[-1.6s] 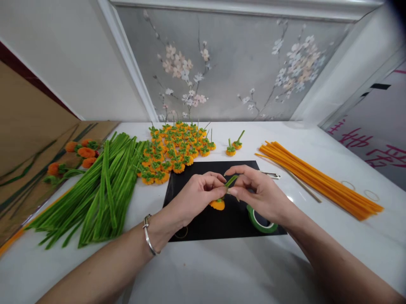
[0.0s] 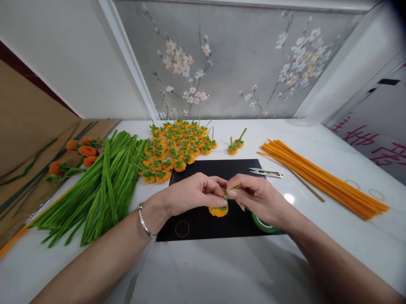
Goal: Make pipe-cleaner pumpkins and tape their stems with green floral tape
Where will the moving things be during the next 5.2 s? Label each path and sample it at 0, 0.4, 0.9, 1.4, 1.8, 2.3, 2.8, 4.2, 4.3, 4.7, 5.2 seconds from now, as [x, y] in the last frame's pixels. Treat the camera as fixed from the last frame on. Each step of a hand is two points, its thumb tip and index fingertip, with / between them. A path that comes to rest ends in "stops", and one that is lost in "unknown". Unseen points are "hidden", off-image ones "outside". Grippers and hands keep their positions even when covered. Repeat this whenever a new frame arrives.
orange pipe-cleaner pumpkin with green stem: [218, 210] [214, 210] [209, 190] [214, 208] [210, 202] [214, 193] [215, 205] [214, 199] [213, 194] [213, 207] [208, 205]
left hand: [229, 205]/[230, 210] [226, 208]/[219, 209] [225, 194]/[217, 196] [227, 202]/[231, 208] [226, 199]/[221, 204] [226, 187]/[227, 192] [230, 198]/[232, 194] [226, 187]/[230, 192] [223, 185]/[227, 193] [225, 197]/[228, 202] [226, 197]/[221, 197]
right hand: [229, 191]/[231, 199] [229, 195]/[227, 196] [232, 189]/[228, 194] [234, 190]/[228, 199] [234, 190]/[228, 192] [238, 184]/[231, 189] [237, 186]/[225, 183] [233, 193]/[226, 182] [232, 192]/[228, 181] [232, 189]/[229, 199] [228, 192]/[231, 201]

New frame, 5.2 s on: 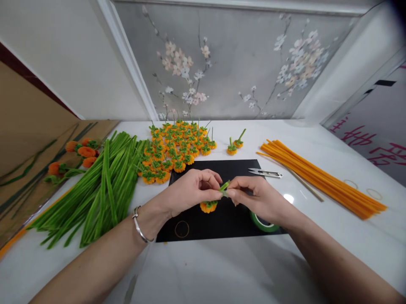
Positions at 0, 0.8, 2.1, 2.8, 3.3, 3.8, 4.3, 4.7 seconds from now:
orange pipe-cleaner pumpkin with green stem: [208, 205] [202, 193] [215, 214] [211, 208] [216, 219] [215, 210] [220, 199] [212, 207]
green floral tape roll: [265, 219] [262, 215] [253, 210] stops
left hand: [226, 198]/[221, 198] [218, 179]/[213, 183] [230, 204]/[220, 202] [226, 192]/[226, 198] [233, 200]/[232, 212] [227, 190]/[228, 203] [222, 189]/[226, 204] [224, 187]/[226, 198]
right hand: [228, 192]/[231, 201] [238, 187]/[243, 200] [230, 194]/[235, 204] [231, 188]/[236, 201] [233, 190]/[237, 201] [233, 192]/[230, 195] [235, 182]/[232, 188] [238, 194]/[232, 195]

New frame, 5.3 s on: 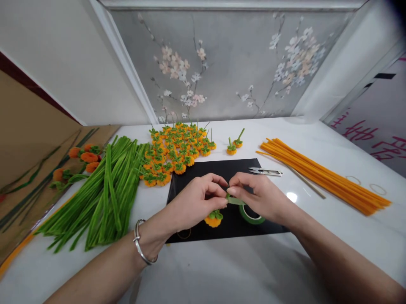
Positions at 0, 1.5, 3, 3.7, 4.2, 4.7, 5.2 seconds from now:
orange pipe-cleaner pumpkin with green stem: [214, 220] [213, 217] [208, 213] [206, 212] [209, 215] [206, 215] [205, 211]
left hand: [226, 202]/[227, 212] [231, 211]/[226, 212] [229, 204]/[226, 205] [227, 204]/[226, 206] [230, 203]/[233, 206] [228, 206]/[223, 206] [226, 202]/[220, 204]
right hand: [229, 189]/[234, 196] [232, 196]/[228, 203] [232, 189]/[227, 198] [230, 192]/[227, 198] [233, 191]/[225, 200] [231, 194]/[226, 199] [232, 192]/[231, 197]

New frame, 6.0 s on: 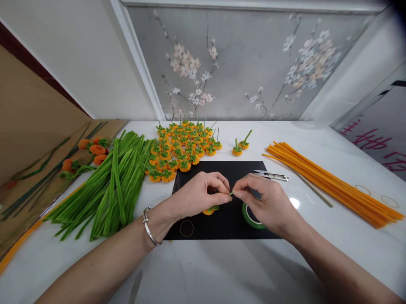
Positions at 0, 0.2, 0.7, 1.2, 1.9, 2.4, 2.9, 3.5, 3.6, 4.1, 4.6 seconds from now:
orange pipe-cleaner pumpkin with green stem: [209, 210] [209, 209] [212, 213] [210, 215] [220, 220] [212, 219] [203, 219] [206, 219] [206, 219] [208, 210] [196, 199]
metal thread snips: [271, 176] [271, 176] [271, 176] [271, 176] [269, 174] [240, 182] [222, 219] [224, 211] [224, 211] [251, 176] [253, 184]
left hand: [231, 199]/[230, 205] [232, 199]/[229, 202] [235, 203]/[230, 198] [232, 195]/[235, 190] [230, 189]/[229, 186] [223, 188]/[221, 184] [221, 190]/[221, 188] [225, 191]/[224, 191] [225, 191]/[224, 191] [219, 184]/[218, 179] [220, 180]/[219, 167]
right hand: [238, 190]/[235, 195] [238, 190]/[236, 195] [241, 187]/[237, 194] [240, 188]/[234, 183] [275, 175]/[271, 171] [238, 186]/[237, 207] [224, 201]/[213, 216] [226, 196]/[218, 211] [227, 195]/[219, 211] [250, 181]/[250, 179] [253, 178]/[249, 172]

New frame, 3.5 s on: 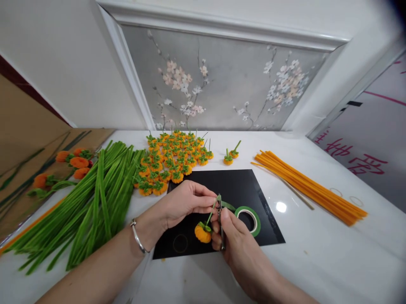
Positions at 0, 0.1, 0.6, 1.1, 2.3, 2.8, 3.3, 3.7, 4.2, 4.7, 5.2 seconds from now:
orange pipe-cleaner pumpkin with green stem: [204, 232] [204, 232] [205, 223] [193, 212] [205, 203] [212, 197] [212, 195] [211, 180] [210, 160] [203, 166] [204, 168]
metal thread snips: [221, 222] [221, 222] [245, 185] [247, 193] [254, 193] stops
left hand: [221, 202]/[220, 202] [222, 202]/[220, 201] [215, 195]/[214, 190] [216, 191]/[215, 178] [213, 201]/[216, 210] [208, 193]/[213, 200] [207, 188]/[210, 198] [214, 188]/[216, 195] [223, 185]/[222, 185] [220, 182]/[223, 191] [220, 183]/[223, 193]
right hand: [223, 207]/[215, 223] [223, 206]/[216, 223] [244, 191]/[243, 189] [246, 187]/[242, 181] [222, 198]/[225, 209] [218, 191]/[230, 204] [222, 193]/[222, 199] [220, 199]/[223, 204] [227, 189]/[228, 198] [220, 193]/[220, 202] [218, 193]/[219, 205]

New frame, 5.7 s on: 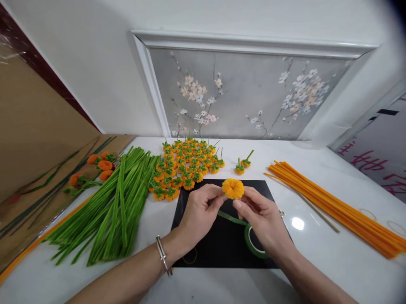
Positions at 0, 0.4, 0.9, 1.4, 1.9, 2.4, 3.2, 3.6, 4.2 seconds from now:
orange pipe-cleaner pumpkin with green stem: [233, 188] [240, 200] [235, 197] [237, 199] [236, 202] [238, 198] [216, 182] [208, 169] [216, 165]
left hand: [227, 195]/[233, 199] [229, 201]/[235, 189] [237, 204]/[240, 191] [238, 205]/[243, 193] [239, 210]/[243, 203] [239, 206]/[238, 188] [246, 218]/[242, 218] [239, 218]/[240, 217] [227, 200]/[228, 199]
right hand: [234, 200]/[231, 190] [239, 203]/[236, 203] [249, 191]/[244, 189] [241, 197]/[240, 197] [242, 201]/[235, 200] [252, 189]/[243, 184] [226, 179]/[224, 183] [213, 173]/[211, 179] [242, 155]/[237, 151]

